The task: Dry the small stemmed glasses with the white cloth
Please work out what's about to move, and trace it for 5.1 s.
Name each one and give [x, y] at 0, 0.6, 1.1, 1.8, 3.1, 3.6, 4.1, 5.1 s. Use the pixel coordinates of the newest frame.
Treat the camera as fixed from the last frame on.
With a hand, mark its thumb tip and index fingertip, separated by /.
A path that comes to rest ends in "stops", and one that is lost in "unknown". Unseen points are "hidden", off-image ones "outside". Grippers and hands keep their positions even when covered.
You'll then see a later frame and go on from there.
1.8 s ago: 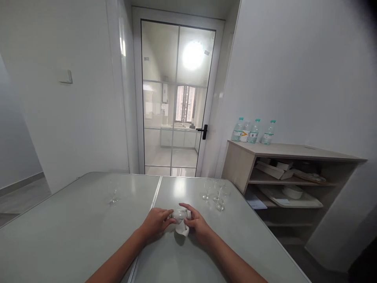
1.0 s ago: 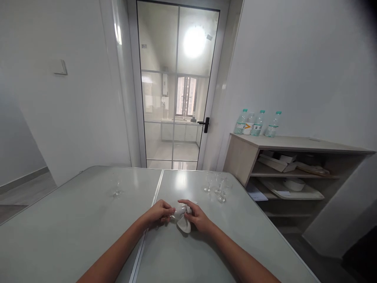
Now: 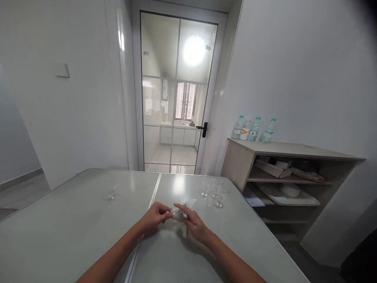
white cloth: [184, 214] [183, 220] [182, 215] [185, 222] [185, 221] [185, 218] [185, 209] [184, 205]
left hand: [173, 216]/[167, 221] [174, 218]/[172, 219] [175, 214]/[164, 223] [175, 216]/[171, 220] [173, 211]/[164, 223] [173, 216]/[174, 210] [175, 210]/[166, 223] [174, 223]/[176, 217]
right hand: [182, 218]/[175, 206] [184, 213]/[178, 203] [183, 224]/[176, 207] [184, 213]/[182, 200] [184, 216]/[180, 201] [185, 212]/[184, 199] [181, 219]/[179, 205] [179, 224]/[173, 209]

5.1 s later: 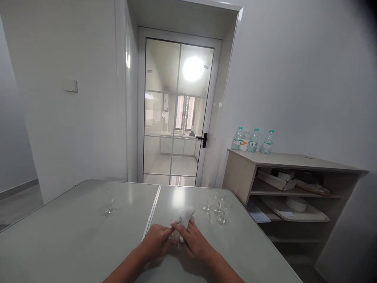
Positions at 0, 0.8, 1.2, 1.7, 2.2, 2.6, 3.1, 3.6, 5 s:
white cloth: [185, 221] [181, 227] [187, 240] [189, 237] [187, 239] [188, 235] [184, 239] [185, 229] [177, 241]
small stemmed glass: [175, 234] [174, 231] [182, 245] [180, 237] [179, 242] [178, 235] [178, 238] [178, 221] [172, 223]
left hand: [174, 241]/[176, 235] [172, 235]/[171, 236] [179, 246]/[179, 243] [177, 239]/[173, 241] [178, 243]/[173, 245] [176, 238]/[173, 239] [176, 241]/[172, 245] [177, 222]/[175, 236] [173, 227]/[172, 212]
right hand: [180, 244]/[173, 225] [186, 242]/[175, 223] [184, 237]/[185, 242] [186, 237]/[181, 232] [182, 236]/[184, 242] [183, 233]/[181, 230] [183, 236]/[181, 234] [185, 223]/[181, 224] [180, 230]/[175, 235]

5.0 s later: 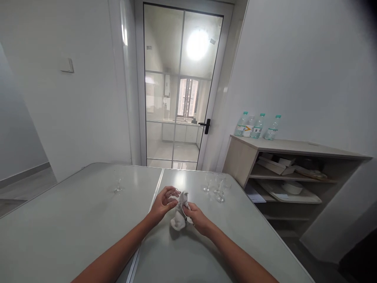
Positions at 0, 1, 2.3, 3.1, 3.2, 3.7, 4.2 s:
white cloth: [180, 214] [178, 215] [186, 211] [189, 211] [184, 207] stops
small stemmed glass: [175, 199] [167, 194] [170, 196] [174, 200] [172, 200] [176, 204] [177, 205]
left hand: [176, 202]/[175, 190] [169, 189]/[167, 186] [175, 196]/[168, 185] [179, 210]/[172, 193] [178, 207]/[171, 191] [181, 215]/[178, 197] [181, 216]/[178, 198]
right hand: [182, 205]/[178, 209] [179, 222]/[173, 207] [188, 215]/[181, 208] [194, 194]/[189, 199] [190, 195]/[186, 196] stops

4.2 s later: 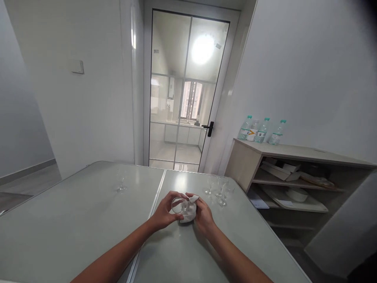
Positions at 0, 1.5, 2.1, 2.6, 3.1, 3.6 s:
white cloth: [188, 210] hidden [187, 204] [185, 207] [185, 210] [192, 247]
small stemmed glass: [179, 206] [178, 199] [175, 198] [174, 198] stops
left hand: [183, 217]/[181, 199] [179, 208]/[172, 189] [179, 206]/[171, 188] [178, 206]/[170, 189] [177, 202]/[168, 186] [177, 198]/[170, 184]

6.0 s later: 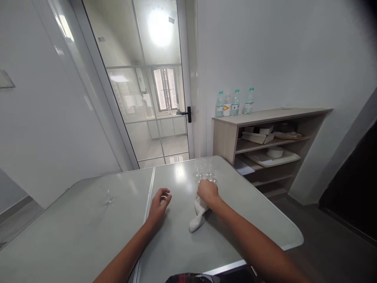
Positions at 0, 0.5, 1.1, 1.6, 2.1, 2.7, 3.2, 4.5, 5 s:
white cloth: [199, 214] [183, 212] [178, 201] [172, 190] [175, 186] [170, 190] [175, 188] [173, 193] [173, 201]
left hand: [170, 195]/[169, 193] [181, 206]/[185, 205] [169, 197]/[172, 190] [157, 189]/[154, 184] [162, 194]/[158, 181] [155, 188]/[154, 180] [166, 199]/[158, 175] [157, 188]/[156, 189] [166, 193]/[162, 193]
right hand: [199, 190]/[200, 188] [183, 185]/[181, 179] [187, 180]/[189, 182] [186, 183]/[190, 183] [192, 177]/[196, 165] [186, 184]/[184, 177] [197, 174]/[192, 170] [187, 184]/[187, 183] [181, 194]/[186, 194]

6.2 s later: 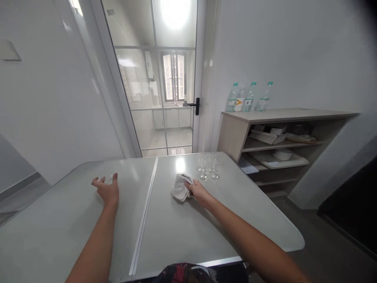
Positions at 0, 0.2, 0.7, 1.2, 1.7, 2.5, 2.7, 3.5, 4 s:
white cloth: [181, 188] [183, 183] [187, 177] [176, 182] [177, 186] [179, 187] [183, 184] [183, 183] [186, 182]
small stemmed glass: [107, 181] [114, 178] [168, 181] [167, 187] [172, 189] [173, 189] [178, 188] [180, 186] [181, 185]
left hand: [118, 174]/[101, 176] [123, 171]/[112, 171] [173, 184]/[171, 174] [173, 186]/[174, 177] [178, 192]/[177, 180] [174, 191]/[174, 184] [178, 195]/[176, 183] [177, 194]/[176, 183] [176, 191]/[179, 188]
right hand: [183, 183]/[184, 184] [186, 177]/[186, 181] [190, 175]/[189, 175] [180, 191]/[177, 173] [178, 184]/[175, 175] [181, 188]/[176, 177] [183, 180]/[182, 172] [184, 179]/[184, 175] [186, 179]/[185, 176]

